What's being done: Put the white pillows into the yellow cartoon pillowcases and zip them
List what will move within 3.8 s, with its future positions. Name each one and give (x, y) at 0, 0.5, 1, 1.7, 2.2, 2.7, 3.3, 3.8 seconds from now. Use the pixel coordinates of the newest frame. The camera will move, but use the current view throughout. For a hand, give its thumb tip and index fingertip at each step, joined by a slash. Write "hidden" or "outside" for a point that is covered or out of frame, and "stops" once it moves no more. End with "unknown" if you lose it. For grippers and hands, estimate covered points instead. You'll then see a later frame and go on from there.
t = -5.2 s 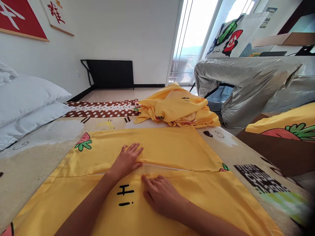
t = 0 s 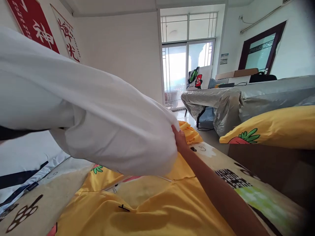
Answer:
white pillow with navy trim: (94, 118) (192, 158) (190, 194) (177, 187) (166, 191) (161, 187) (191, 191) (192, 190)

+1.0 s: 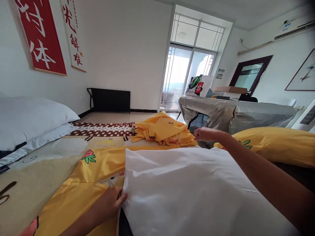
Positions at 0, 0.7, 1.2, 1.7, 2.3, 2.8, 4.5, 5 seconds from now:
yellow cartoon pillowcase: (98, 180) (98, 180) (98, 180) (98, 180) (98, 180) (98, 180) (113, 208) (113, 208)
white pillow with navy trim: (202, 193) (192, 186) (202, 195) (199, 189) (201, 190) (203, 190) (189, 170) (160, 170)
left hand: (127, 194)/(125, 201) (141, 215)/(149, 201) outside/(136, 223) unknown
right hand: (191, 135)/(198, 139) (131, 169)/(133, 169) unknown

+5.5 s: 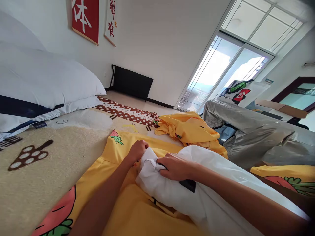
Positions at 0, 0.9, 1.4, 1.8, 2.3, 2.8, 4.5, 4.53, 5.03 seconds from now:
yellow cartoon pillowcase: (133, 200) (148, 211) (136, 188) outside outside outside (159, 181) (159, 180) (142, 171)
white pillow with navy trim: (214, 187) (245, 205) (262, 215) (269, 220) (274, 228) outside (237, 186) stops
left hand: (147, 151)/(147, 153) (158, 155)/(159, 154) (168, 223)/(169, 209) (182, 232)/(159, 216) (170, 210)/(170, 220) (170, 211)/(169, 221) (179, 134)/(172, 135) (176, 136)/(170, 136) (128, 145)/(118, 153)

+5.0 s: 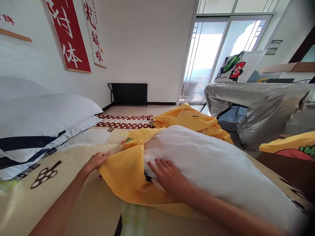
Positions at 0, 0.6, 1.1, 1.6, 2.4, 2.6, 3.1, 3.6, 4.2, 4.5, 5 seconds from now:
yellow cartoon pillowcase: (130, 172) (128, 173) (132, 172) (132, 172) (147, 162) (145, 158) (139, 170) (144, 169) (142, 168) (142, 156) (143, 166)
white pillow with navy trim: (209, 167) (211, 171) (210, 166) (212, 171) (216, 170) (217, 170) (192, 155) stops
left hand: (113, 151)/(107, 160) (150, 196)/(154, 195) (164, 197)/(163, 193) (166, 195)/(169, 192) (121, 138)/(122, 138) (125, 127)/(125, 128) (121, 133)/(130, 137) (133, 144)/(136, 145) (132, 140)/(133, 141) (132, 140)/(135, 139) (138, 143)/(139, 142)
right hand: (156, 176)/(149, 163) (149, 163)/(146, 163) (151, 160)/(149, 165) (153, 178)/(149, 173) (176, 172)/(182, 178) (167, 158)/(166, 154) (130, 142)/(129, 146) (130, 147)/(132, 149) (131, 151)/(133, 155) (131, 156)/(131, 162) (134, 142)/(138, 147)

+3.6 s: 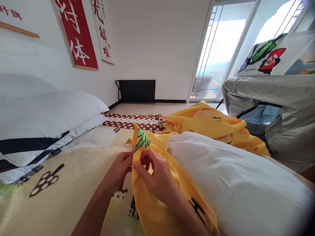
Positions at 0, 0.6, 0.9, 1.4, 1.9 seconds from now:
yellow cartoon pillowcase: (157, 200) (154, 199) (155, 179) (157, 196) (159, 197)
left hand: (142, 158)/(146, 159) (140, 153)/(142, 154) (141, 153)/(144, 150) (149, 159)/(149, 156) (146, 155)/(147, 153)
right hand: (137, 163)/(141, 165) (140, 169)/(141, 175) (139, 179)/(139, 188) (143, 158)/(148, 164) (145, 155)/(150, 161)

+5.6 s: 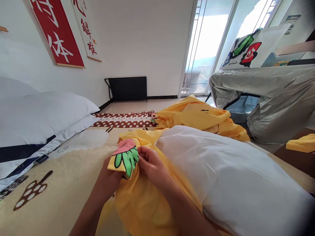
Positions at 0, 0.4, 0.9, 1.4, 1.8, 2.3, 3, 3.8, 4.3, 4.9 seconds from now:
yellow cartoon pillowcase: (148, 193) (147, 194) (147, 194) (144, 194) (144, 194) (145, 193) (146, 194) (146, 201) (144, 197) (148, 194)
right hand: (131, 154)/(135, 158) (129, 157)/(134, 162) (136, 151)/(139, 156) (139, 161)/(141, 164) (141, 154)/(138, 157) (132, 155)/(136, 161) (132, 153)/(135, 159) (134, 164)/(131, 171) (133, 164)/(124, 149) (134, 153)/(138, 158)

